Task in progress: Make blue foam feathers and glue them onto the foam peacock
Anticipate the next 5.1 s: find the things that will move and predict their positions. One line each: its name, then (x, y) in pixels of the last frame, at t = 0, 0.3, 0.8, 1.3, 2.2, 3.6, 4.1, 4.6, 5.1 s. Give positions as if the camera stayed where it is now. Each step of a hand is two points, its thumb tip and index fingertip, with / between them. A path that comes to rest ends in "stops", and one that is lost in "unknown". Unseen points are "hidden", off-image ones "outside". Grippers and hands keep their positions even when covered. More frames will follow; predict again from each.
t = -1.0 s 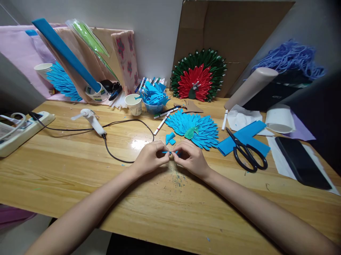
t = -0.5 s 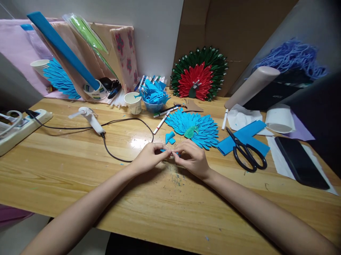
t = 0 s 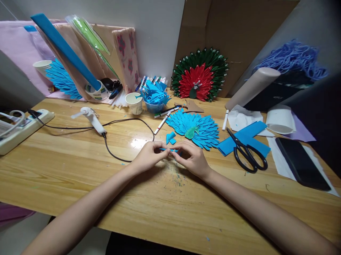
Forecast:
small blue foam feather piece: (169, 150) (167, 150) (170, 147) (168, 146) (154, 145) (84, 140) stops
white hot glue gun: (92, 118) (92, 118) (92, 118) (92, 118) (92, 118) (105, 139) (104, 140) (105, 140) (105, 137)
left hand: (171, 151)/(172, 155) (171, 153)/(171, 155) (171, 151)/(170, 151) (167, 145)/(166, 149) (152, 143)/(151, 144) (78, 141)/(83, 140) stops
right hand: (173, 154)/(171, 152) (174, 151)/(173, 153) (176, 148)/(176, 151) (172, 150)/(171, 149) (174, 143)/(173, 146) (104, 150)/(106, 152) (104, 151)/(107, 154) (105, 150)/(110, 154) (105, 148)/(106, 149)

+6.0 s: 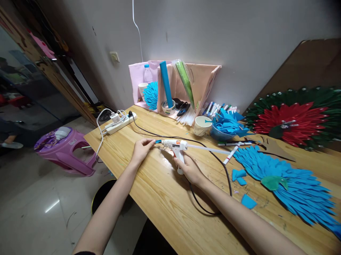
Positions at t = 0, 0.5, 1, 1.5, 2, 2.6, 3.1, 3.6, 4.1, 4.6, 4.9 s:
small blue foam feather piece: (158, 142) (158, 142) (155, 140) (164, 148) (236, 171) (240, 180) (243, 182) stops
white hot glue gun: (177, 149) (178, 148) (178, 134) (171, 129) (174, 127) stops
left hand: (156, 141)/(156, 141) (156, 141)/(156, 141) (153, 140)/(153, 139) (162, 147)/(162, 147) (230, 167)/(225, 167) (234, 176)/(231, 177) (236, 179)/(235, 181) stops
right hand: (175, 158)/(173, 159) (175, 157)/(173, 158) (174, 141)/(173, 142) (172, 140)/(174, 137) (251, 186)/(252, 186) (247, 189)/(248, 184) (248, 189)/(247, 184) (247, 189)/(245, 185) (245, 188)/(243, 184) (246, 188)/(243, 186) (245, 188)/(243, 187)

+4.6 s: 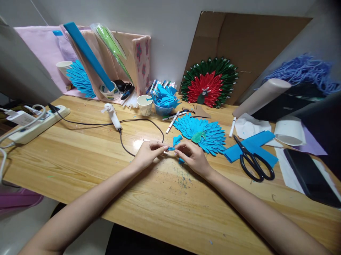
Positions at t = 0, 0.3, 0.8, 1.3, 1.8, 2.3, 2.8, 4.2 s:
small blue foam feather piece: (172, 149) (171, 149) (171, 148) (169, 145) (171, 148) (170, 148) (156, 129) (159, 124)
small blue foam feather piece: (178, 138) (178, 138) (178, 138) (178, 138) (178, 138) (178, 138) (178, 138) (174, 145)
left hand: (169, 148)/(170, 149) (169, 148)/(170, 149) (168, 147)/(168, 151) (166, 143)/(166, 148) (167, 146)/(167, 150) (168, 145)/(167, 150) (154, 128)/(154, 133) (176, 147)/(175, 150)
right hand: (177, 151)/(175, 150) (176, 151)/(176, 151) (177, 151)/(176, 152) (179, 150)/(177, 149) (178, 151)/(176, 151) (177, 151)/(176, 152) (187, 142)/(183, 141) (179, 145)/(176, 144)

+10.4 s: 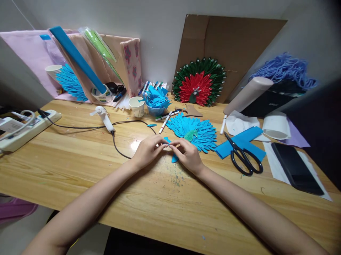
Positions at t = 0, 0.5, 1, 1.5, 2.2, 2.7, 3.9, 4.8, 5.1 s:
left hand: (167, 146)/(168, 145) (167, 147)/(167, 146) (169, 148)/(170, 151) (170, 148)/(169, 153) (166, 148)/(168, 153) (168, 146)/(167, 152) (169, 146)/(166, 145) (168, 147)/(169, 147) (167, 147)/(168, 147)
right hand: (172, 147)/(170, 146) (171, 148)/(170, 148) (172, 149)/(172, 150) (172, 150)/(172, 152) (171, 150)/(171, 152) (170, 151)/(169, 153) (171, 149)/(169, 148) stops

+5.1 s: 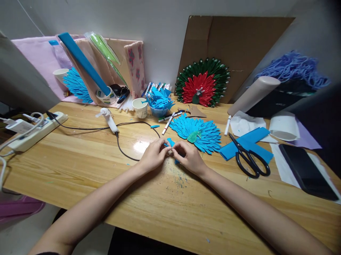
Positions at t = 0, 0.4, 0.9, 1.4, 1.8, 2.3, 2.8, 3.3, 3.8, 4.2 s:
small blue foam feather piece: (171, 149) (170, 145) (171, 147) (162, 147) (96, 145) (88, 142) (90, 142) stops
white hot glue gun: (109, 120) (109, 120) (109, 120) (109, 120) (109, 120) (109, 123) (114, 140) stops
left hand: (171, 148)/(172, 148) (170, 142)/(169, 146) (171, 143)/(169, 147) (161, 142)/(159, 145) (92, 140)/(96, 143) (84, 140)/(87, 140) (86, 138)/(89, 140) stops
right hand: (174, 151)/(173, 152) (175, 149)/(174, 151) (173, 149)/(171, 150) (174, 151)/(172, 153) (143, 151)/(141, 152) (103, 129)/(106, 131) (109, 149)/(110, 152) (109, 150)/(110, 153) (110, 151)/(111, 153) (110, 150)/(113, 154)

